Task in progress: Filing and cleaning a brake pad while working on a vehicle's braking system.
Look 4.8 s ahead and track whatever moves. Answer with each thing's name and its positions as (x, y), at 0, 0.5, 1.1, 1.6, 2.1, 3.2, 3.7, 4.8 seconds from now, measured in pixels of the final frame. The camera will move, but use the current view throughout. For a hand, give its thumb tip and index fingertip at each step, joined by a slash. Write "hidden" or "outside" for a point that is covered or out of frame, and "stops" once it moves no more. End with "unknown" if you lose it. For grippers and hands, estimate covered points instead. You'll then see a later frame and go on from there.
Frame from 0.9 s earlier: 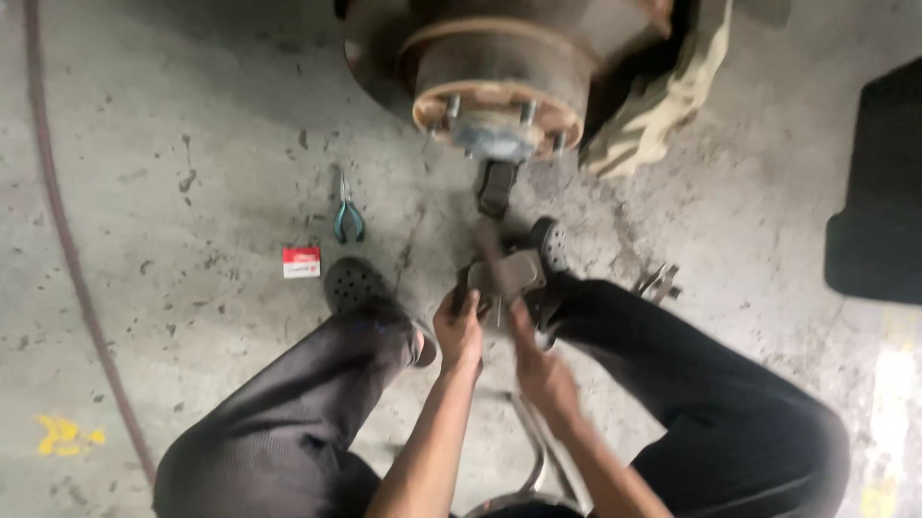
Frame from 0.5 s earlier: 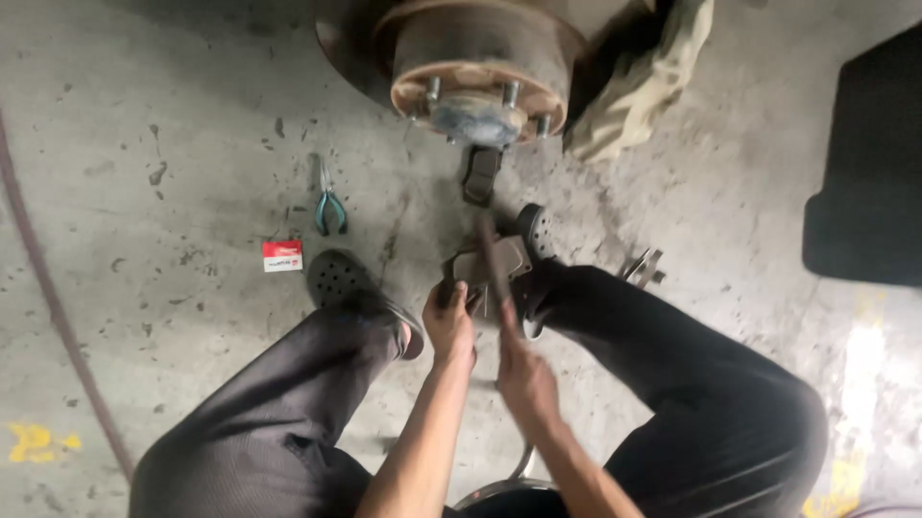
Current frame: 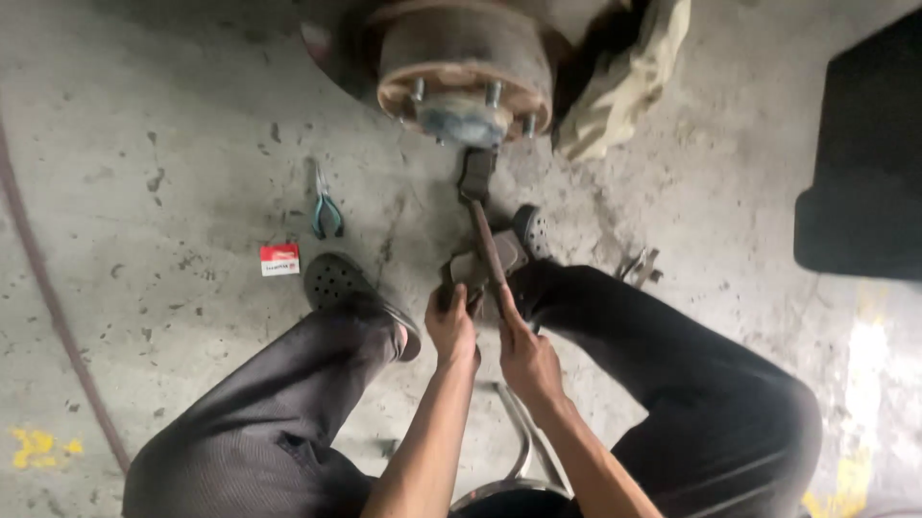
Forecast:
dark brake pad: (484, 262) (483, 267) (483, 266) (490, 267) (495, 268) (421, 198) (407, 211) (447, 200)
long metal hand file: (496, 268) (515, 264) (510, 262) (511, 260) (519, 262) (569, 297) (541, 310) (542, 274)
left hand: (462, 276)/(462, 274) (470, 287)/(473, 289) (474, 296)/(475, 294) (475, 297)/(474, 293) (473, 294)/(473, 291) (410, 223)/(401, 221) (402, 226)/(396, 224) (420, 234)/(420, 230)
right hand: (517, 299)/(521, 262) (526, 312)/(534, 275) (511, 325)/(516, 283) (510, 326)/(517, 288) (509, 334)/(517, 295) (559, 337)/(568, 317) (537, 349)/(544, 333) (536, 310)/(539, 299)

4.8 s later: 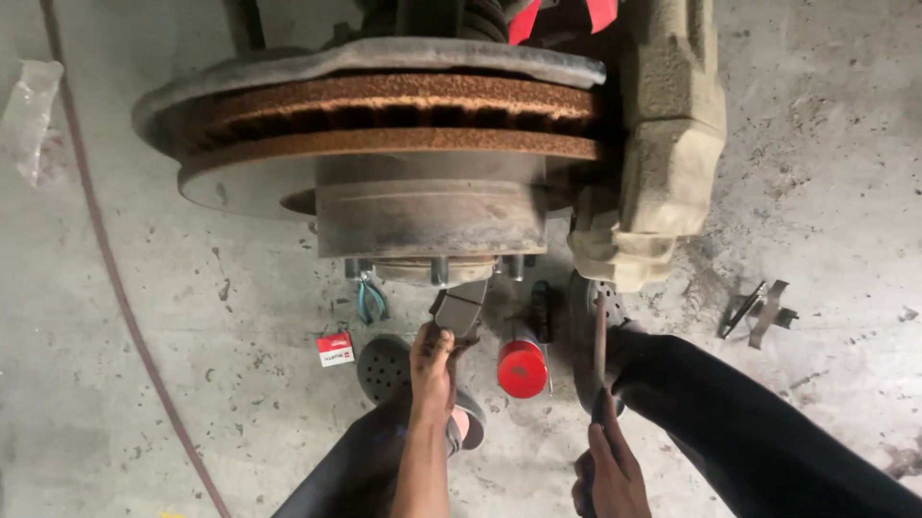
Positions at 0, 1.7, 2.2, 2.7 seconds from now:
dark brake pad: (460, 309) hidden (517, 359) (517, 359)
spray can with red cap: (520, 364) (523, 341) (542, 499) outside
left hand: (445, 330)/(447, 320) (531, 349)/(525, 336) unknown

